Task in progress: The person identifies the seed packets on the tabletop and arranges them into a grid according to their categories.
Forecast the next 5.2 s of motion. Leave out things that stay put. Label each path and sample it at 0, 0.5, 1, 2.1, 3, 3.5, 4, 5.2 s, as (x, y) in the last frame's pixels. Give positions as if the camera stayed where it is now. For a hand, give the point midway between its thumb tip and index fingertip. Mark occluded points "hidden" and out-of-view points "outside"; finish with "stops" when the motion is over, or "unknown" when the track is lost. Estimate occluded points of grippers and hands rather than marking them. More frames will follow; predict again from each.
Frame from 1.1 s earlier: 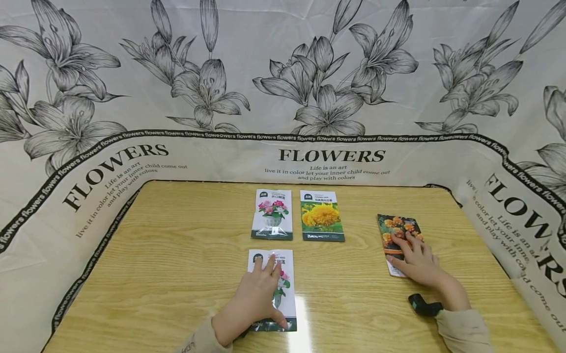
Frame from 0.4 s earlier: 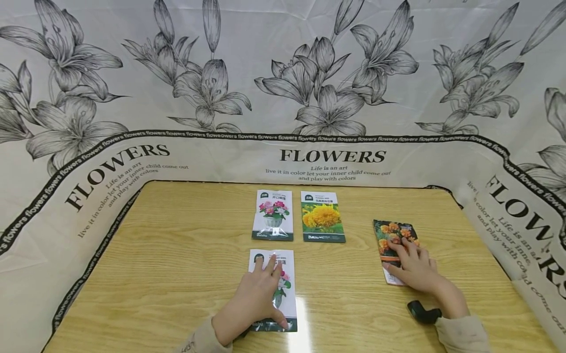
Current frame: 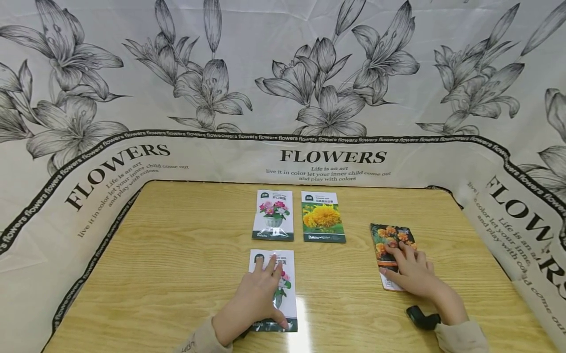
orange marigold seed packet: (397, 257) (393, 266) (389, 274) (389, 276) (379, 286) (369, 291) (354, 292) (335, 289)
right hand: (389, 257) (384, 267) (381, 273) (390, 270) (379, 280) (368, 284) (353, 286) (333, 280)

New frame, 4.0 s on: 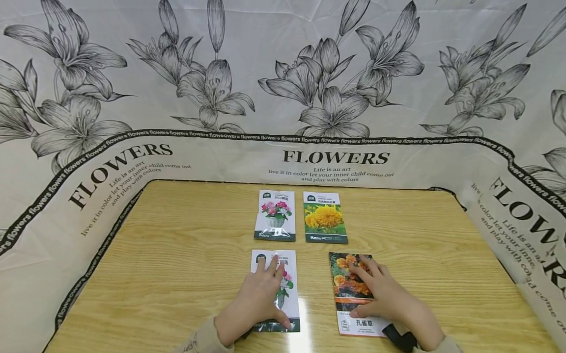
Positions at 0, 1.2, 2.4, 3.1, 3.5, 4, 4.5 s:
orange marigold seed packet: (356, 293) (337, 290) (331, 290) stops
right hand: (355, 287) (335, 281) (316, 288) stops

